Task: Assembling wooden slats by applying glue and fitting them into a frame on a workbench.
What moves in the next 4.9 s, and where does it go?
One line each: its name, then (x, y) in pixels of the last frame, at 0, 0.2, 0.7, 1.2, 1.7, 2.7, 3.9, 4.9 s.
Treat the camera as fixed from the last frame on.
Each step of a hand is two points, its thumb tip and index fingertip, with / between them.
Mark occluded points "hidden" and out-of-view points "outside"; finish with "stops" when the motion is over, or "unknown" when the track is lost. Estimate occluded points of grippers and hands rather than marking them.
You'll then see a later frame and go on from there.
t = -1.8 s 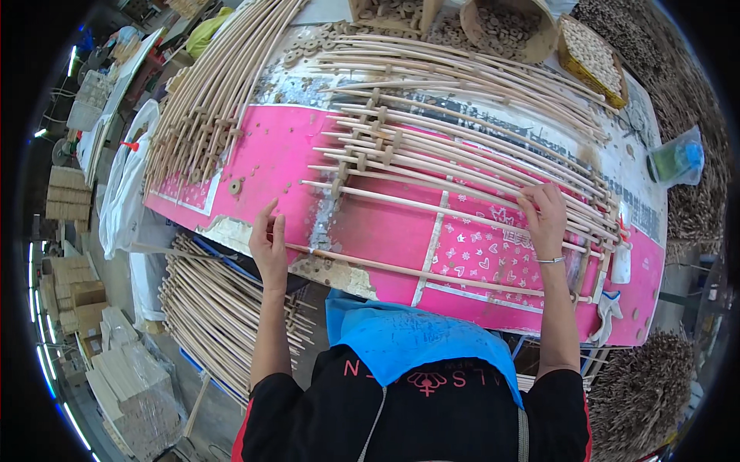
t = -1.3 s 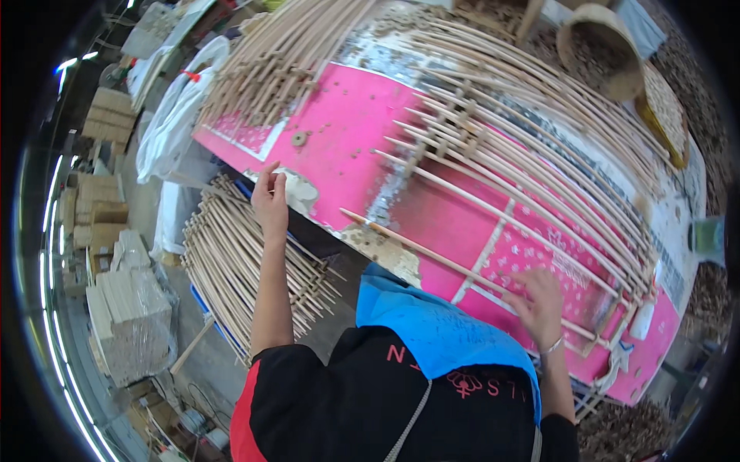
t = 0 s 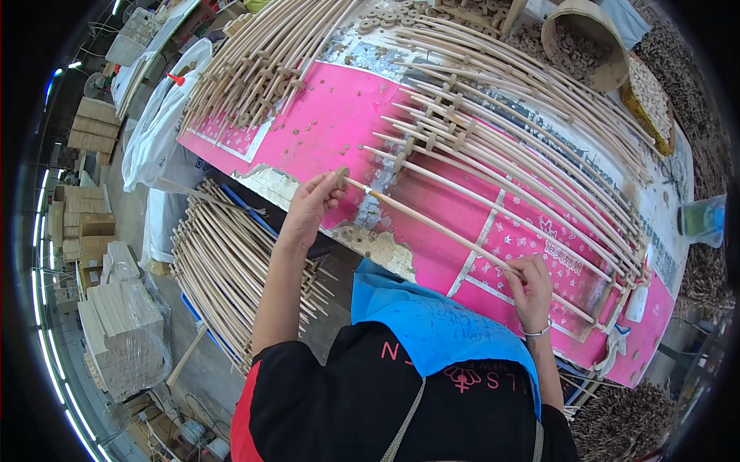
wooden rod with ball tip: (474, 247) (472, 242) (479, 246) (481, 235) (487, 235) (485, 232) (239, 280) hidden
small wooden ring: (342, 177) (360, 183) (359, 184) (355, 172) (375, 179) (378, 181) hidden hidden
left hand: (332, 173)/(344, 175) (351, 182)/(357, 187) (352, 183)/(355, 186) (338, 181)/(339, 182) (371, 191)/(377, 168) (469, 237)/(492, 212) (238, 284)/(231, 282) (422, 188)/(434, 169)
right hand: (508, 272)/(512, 266) (508, 267)/(511, 261) (502, 258)/(507, 256) (504, 242)/(508, 241) (510, 247)/(516, 244) (523, 256)/(527, 249) (429, 237)/(420, 228) (540, 305)/(543, 299)

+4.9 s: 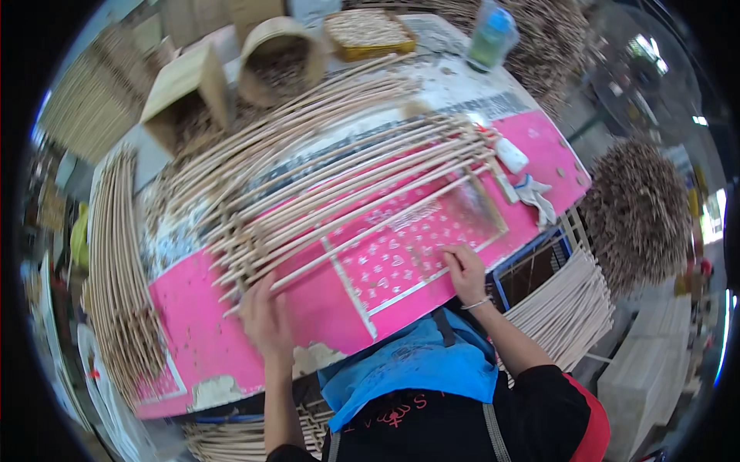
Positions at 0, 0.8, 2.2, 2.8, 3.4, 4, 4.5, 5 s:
large bunch of ringed wooden rods: (347, 196) (347, 196) (347, 196) (347, 196) (362, 166) (354, 157) stops
left hand: (275, 302)/(266, 284) (358, 212)/(363, 176) (341, 194)/(342, 166) (348, 196)/(347, 162) (332, 192)/(342, 163) (354, 174)/(368, 134) (357, 164)/(378, 134) (378, 160)/(390, 124)
right hand: (444, 257)/(441, 251) (426, 275)/(426, 262) (403, 267)/(408, 258) (404, 266)/(410, 259) (413, 275)/(414, 264) (431, 269)/(430, 259) (419, 224)/(415, 208) (384, 195)/(378, 177)

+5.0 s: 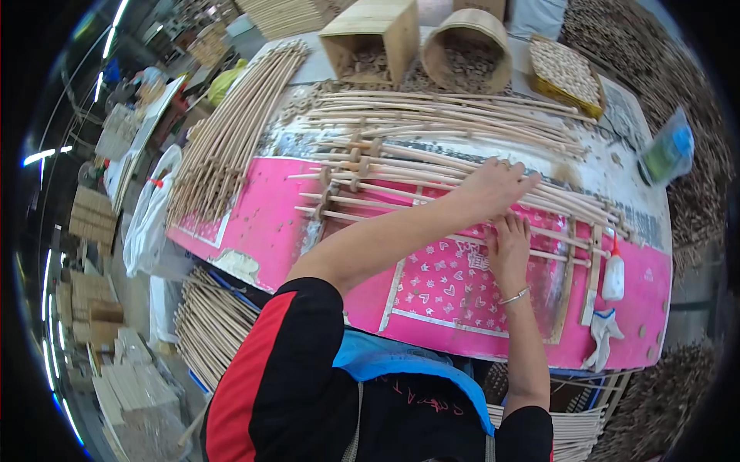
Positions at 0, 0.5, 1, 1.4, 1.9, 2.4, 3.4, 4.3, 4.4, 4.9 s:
large bunch of ringed wooden rods: (486, 185) (257, 219) (208, 360) (228, 344) hidden hidden hidden hidden hidden hidden
pair of ringed wooden rods: (457, 226) (457, 226) (457, 226) (457, 226) (457, 226) (457, 226) (448, 225) (429, 220) (424, 224) (200, 346)
left hand: (503, 197)/(534, 173) (267, 226)/(257, 183) (216, 362)/(199, 359) (230, 348)/(218, 345) (231, 343)/(221, 342) (198, 306)/(187, 304) (423, 235)/(441, 204) (431, 232)/(444, 211) (441, 233)/(456, 218) (210, 356)/(196, 344)
right hand: (490, 231)/(495, 211) (454, 239)/(448, 220) (374, 268)/(363, 252) (378, 284)/(370, 270) (380, 301)/(376, 288) (473, 308)/(472, 297) (462, 305)/(463, 298) (463, 300)/(463, 293) (477, 301)/(477, 294) (496, 286)/(495, 278)

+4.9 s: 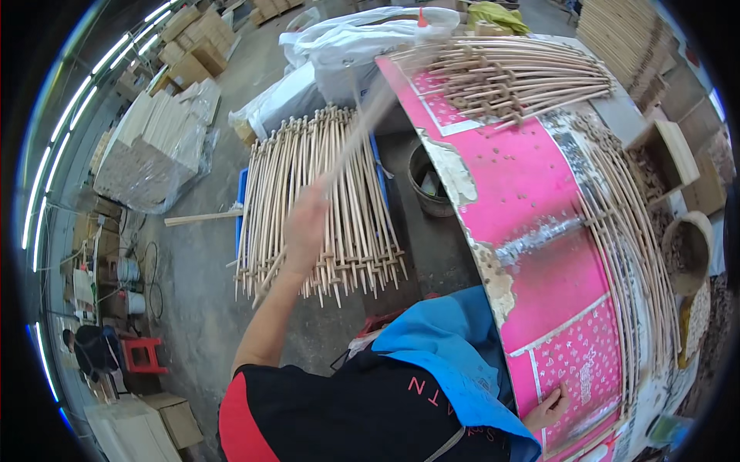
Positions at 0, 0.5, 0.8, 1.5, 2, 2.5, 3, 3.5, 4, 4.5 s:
pair of ringed wooden rods: (324, 185) (287, 200) hidden hidden hidden hidden hidden hidden hidden hidden
small bunch of ringed wooden rods: (619, 306) (619, 306) (619, 306) (619, 306) (617, 307) (616, 312) (613, 310) (601, 254) (271, 191) (285, 201)
left hand: (326, 207)/(326, 180) (301, 206)/(295, 197) (287, 208)/(278, 196) (588, 293)/(613, 286) (596, 289)/(611, 291) (594, 293)/(609, 289) (594, 288)/(617, 295) (557, 232)/(590, 228) (271, 213)/(261, 193) (290, 216)/(279, 201)
right hand: (559, 391)/(561, 385) (562, 406)/(565, 402) (554, 391)/(557, 388) (544, 391)/(547, 387) (543, 388)/(547, 385) (543, 387)/(548, 384) (543, 386)/(548, 383) (548, 388)/(550, 384) (561, 387)/(562, 383) (561, 391)/(570, 393)

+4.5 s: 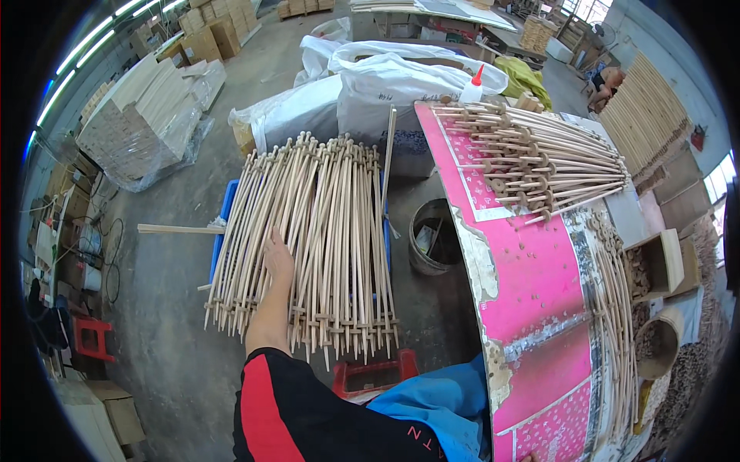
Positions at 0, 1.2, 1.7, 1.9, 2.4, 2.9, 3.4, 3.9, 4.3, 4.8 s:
wooden rod with rings: hidden (597, 374) (589, 372) (573, 326) (275, 233) hidden hidden hidden hidden hidden
white work glove with blue cuff: outside outside outside outside outside outside outside (565, 458) (585, 443) (536, 458)
left hand: (282, 247)/(273, 227) (585, 360)/(599, 361) (582, 361)/(589, 362) (545, 323)/(562, 317) (272, 247)/(268, 236) (265, 228)/(264, 221) (433, 268)/(447, 257) (502, 385)/(516, 382) (505, 385)/(520, 383) (509, 390)/(528, 388)
right hand: (529, 455)/(536, 456) (515, 457)/(516, 454) (518, 454)/(519, 451) (523, 457)/(525, 454) outside/(531, 460) outside outside (567, 456)/(566, 455) (579, 445)/(583, 444) (536, 457)/(536, 458)

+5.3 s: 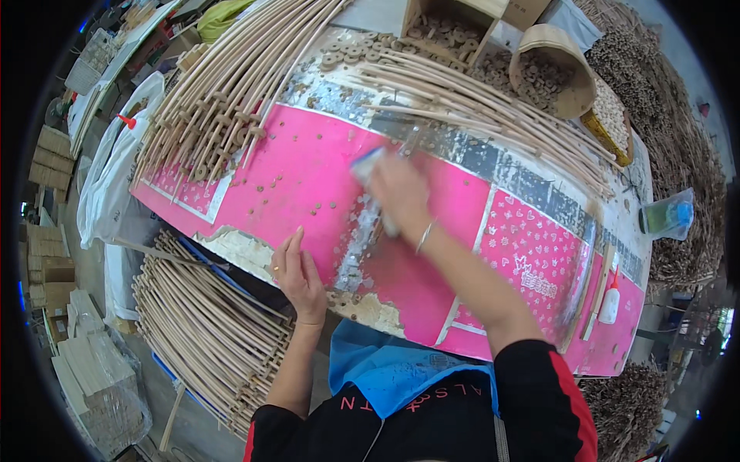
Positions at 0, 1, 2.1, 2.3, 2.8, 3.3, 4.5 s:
white work glove with blue cuff: (376, 179) (599, 351) (591, 359) stops
bunch of plain ball-tipped wooden rods: (497, 119) (497, 119) (518, 133) (520, 139) (534, 200) (502, 277) (532, 238)
left hand: (306, 252)/(302, 229) (466, 199)/(486, 161) (489, 132)/(519, 123) (492, 135)/(527, 130) (509, 199)/(543, 188) (472, 276)/(492, 259) (501, 223)/(531, 222)
right hand: (372, 177)/(379, 174) (594, 353)/(596, 355) (539, 329)/(542, 324) (540, 327)/(543, 323) (540, 327)/(541, 323) (540, 330)/(547, 325) (539, 283)/(548, 274)

